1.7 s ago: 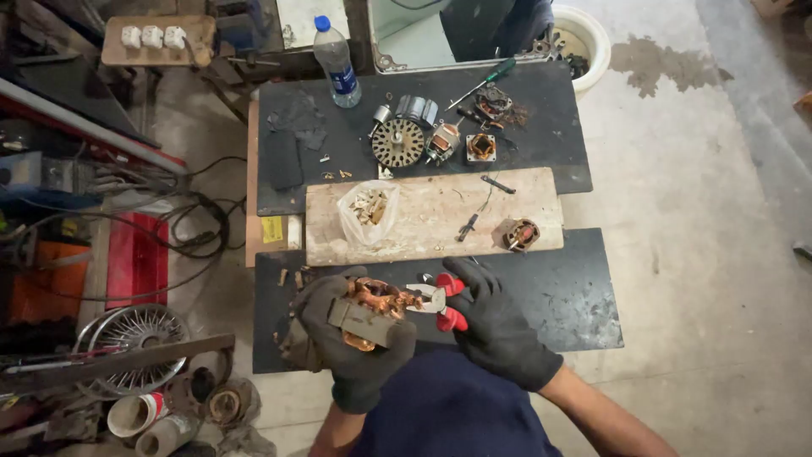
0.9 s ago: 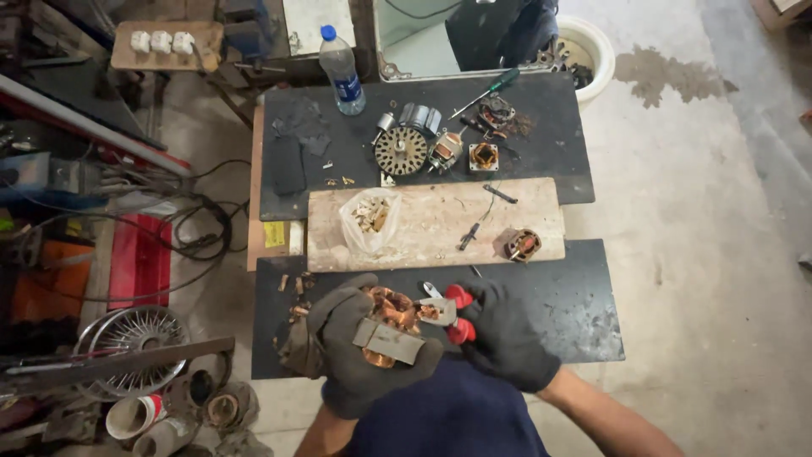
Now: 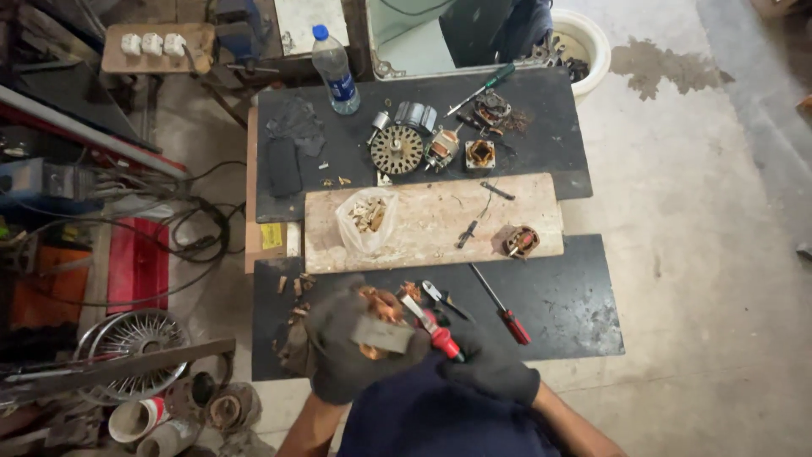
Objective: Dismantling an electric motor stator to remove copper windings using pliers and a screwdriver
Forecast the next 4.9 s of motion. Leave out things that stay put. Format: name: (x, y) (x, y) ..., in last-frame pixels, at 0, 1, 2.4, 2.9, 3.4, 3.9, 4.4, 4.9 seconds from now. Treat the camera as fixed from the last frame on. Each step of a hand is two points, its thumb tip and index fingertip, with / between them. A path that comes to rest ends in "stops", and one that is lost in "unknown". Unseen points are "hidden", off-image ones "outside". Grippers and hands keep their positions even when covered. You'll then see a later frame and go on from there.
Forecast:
square motor stator with loose copper windings: (382, 326) (353, 333) (357, 311) (370, 323) (380, 313) (339, 359) (341, 351) (360, 392)
red-handled combination pliers: (438, 334) (418, 365) (535, 307) stops
left hand: (418, 332)/(348, 296) (322, 333)/(320, 313) (320, 296)/(346, 279) (326, 304)/(351, 284) (339, 311)/(360, 300) (288, 358)/(285, 322) (260, 323)/(262, 295) (264, 317)/(272, 295)
right hand: (443, 363)/(434, 346) (425, 410)/(404, 402) (524, 324)/(537, 323) (485, 308)/(489, 301) (466, 325)/(468, 318) (455, 334)/(462, 329) (439, 332)/(445, 327) (427, 335)/(433, 331)

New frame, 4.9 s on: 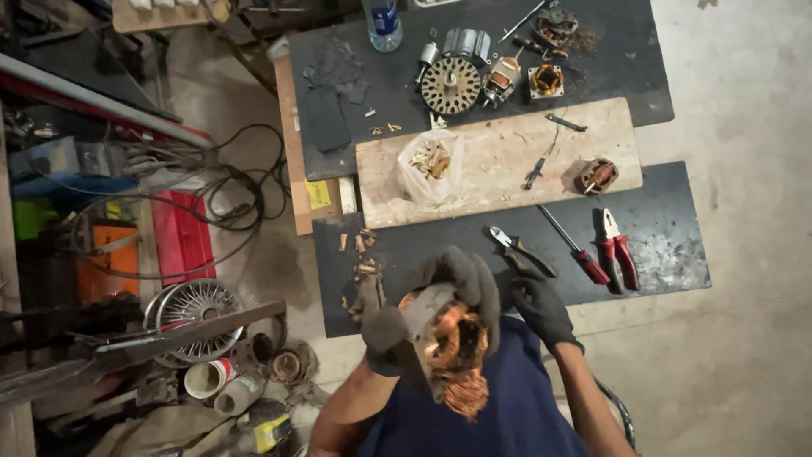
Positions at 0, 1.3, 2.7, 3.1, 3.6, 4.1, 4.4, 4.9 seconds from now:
square motor stator with loose copper windings: (448, 343) (522, 325) (446, 270) (475, 264) (482, 277) (484, 272) (479, 270) (466, 274)
dark-handled diagonal cutters: (519, 251) hidden (517, 251) (514, 253) (545, 277) (536, 300) (526, 293) (503, 293)
left hand: (343, 276)/(345, 254) (447, 285)/(448, 263) (434, 275)/(424, 260) (470, 266)/(469, 253) (485, 285)/(478, 265) (495, 294)/(484, 259) (485, 280)/(476, 246) (474, 286)/(464, 252)
right hand: (507, 283)/(510, 279) (510, 286)/(504, 279) (515, 265)/(521, 246) (513, 259)/(521, 254) (548, 291)/(545, 277) (537, 307)/(535, 298) (540, 301)/(527, 284) (516, 309)/(509, 292)

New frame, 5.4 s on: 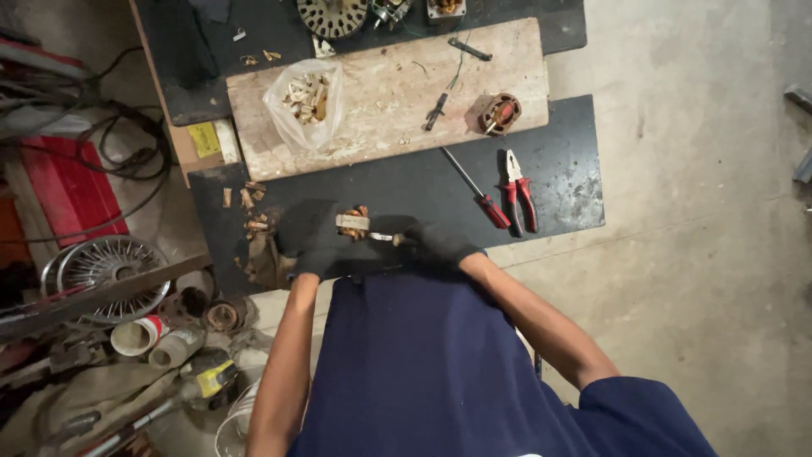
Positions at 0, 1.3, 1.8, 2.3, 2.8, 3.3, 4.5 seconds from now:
dark-handled diagonal cutters: (398, 240) (392, 241) (395, 245) (388, 251) (383, 253) (376, 260) (382, 253)
left hand: (359, 239)/(341, 200) (359, 220)/(324, 203) (359, 224)/(337, 208) (345, 218)/(338, 209) (342, 218)/(334, 206) (329, 231)/(323, 211) (334, 224)/(330, 210)
right hand: (408, 254)/(401, 234) (391, 251)/(394, 238) (395, 247)/(396, 237) (388, 255)/(389, 246) (375, 267)/(389, 265) (370, 283)/(377, 274) (368, 262)/(375, 247)

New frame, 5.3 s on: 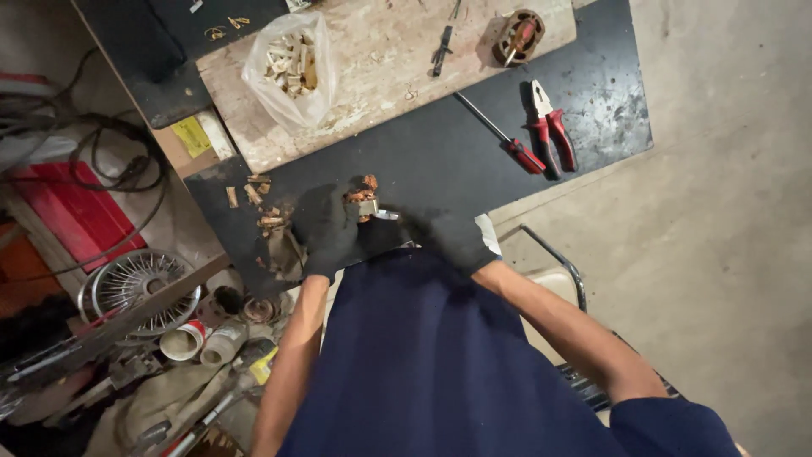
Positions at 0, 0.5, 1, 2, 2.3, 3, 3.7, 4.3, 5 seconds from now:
square motor stator with loose copper windings: (364, 202) (365, 203) (364, 200) (343, 204) (337, 207) (336, 206) (324, 206) (330, 210) (369, 205)
dark-handled diagonal cutters: (406, 220) (408, 218) (416, 220) (401, 226) (392, 230) (374, 233) (363, 228) (377, 243) (422, 224)
left hand: (352, 207)/(345, 191) (355, 203)/(339, 187) (355, 202)/(340, 188) (345, 200)/(325, 185) (334, 206)/(324, 190) (336, 209)/(322, 193) (321, 210)/(306, 194) (349, 207)/(327, 205) (367, 197)/(359, 209)
right hand: (393, 220)/(403, 219) (397, 234)/(404, 206) (403, 236)/(389, 213) (397, 231)/(396, 212) (391, 234)/(387, 217) (364, 230)/(371, 211) (358, 241)/(362, 217) (365, 242)/(367, 232) (423, 228)/(423, 213)

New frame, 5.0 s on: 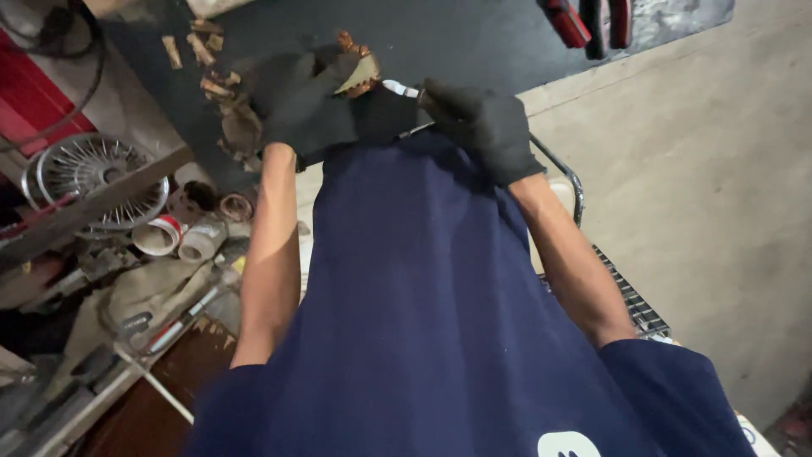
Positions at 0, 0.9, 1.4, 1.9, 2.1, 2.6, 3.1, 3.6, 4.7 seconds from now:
dark-handled diagonal cutters: (425, 98) (403, 95) (410, 109) (428, 97) (423, 102) (417, 94) (409, 88) (386, 96) (463, 28)
red-handled screwdriver: (556, 13) (556, 13) (556, 13) (556, 13) (556, 13) (556, 13) (556, 13) (556, 13) outside
left hand: (353, 55)/(341, 74) (348, 57)/(345, 49) (356, 52)/(321, 18) (347, 62)/(334, 31) (339, 53)/(323, 35) (339, 47)/(330, 47) (345, 72)/(341, 52) (349, 60)/(334, 51) (344, 60)/(332, 71)
right hand: (427, 103)/(427, 83) (411, 108)/(418, 80) (406, 127)/(418, 99) (431, 116)/(433, 83) (427, 117)/(431, 86) (438, 120)/(437, 95) (433, 120)/(433, 90) (399, 130)/(417, 107) (536, 4)/outside

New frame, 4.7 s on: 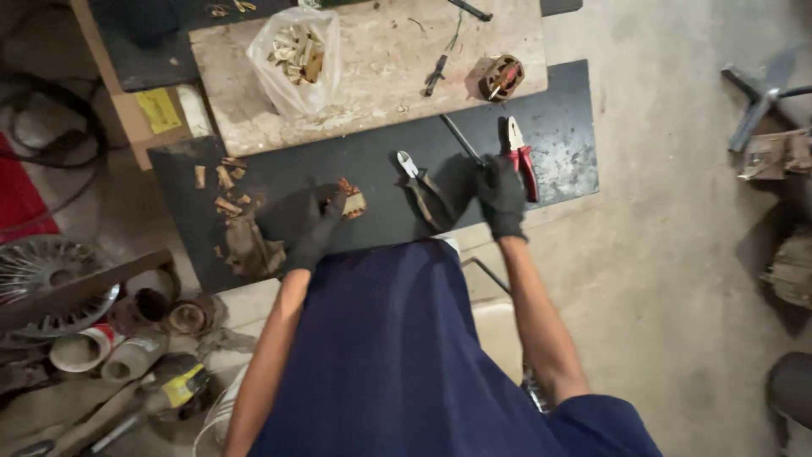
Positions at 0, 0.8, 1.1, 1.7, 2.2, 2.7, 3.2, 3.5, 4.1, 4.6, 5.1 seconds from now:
red-handled screwdriver: (477, 157) (397, 245) (395, 241) (392, 240) (386, 238) (382, 242) (385, 241) (399, 247) (407, 244) (417, 245) (408, 244)
left hand: (338, 193)/(327, 200) (376, 242)/(349, 177) (358, 229)/(352, 185) (365, 221)/(353, 177) (361, 221)/(351, 185) (361, 210)/(348, 190) (349, 195)/(345, 187) (353, 216)/(345, 185) (365, 205)/(353, 184) (352, 202)/(347, 182) (350, 208)/(348, 185)
right hand: (472, 171)/(480, 160) (402, 269)/(403, 251) (401, 270)/(397, 242) (400, 264)/(396, 239) (390, 260)/(388, 239) (384, 273)/(384, 240) (385, 266)/(384, 240) (402, 256)/(397, 241) (411, 265)/(409, 244) (424, 267)/(422, 242) (416, 261)/(411, 244)

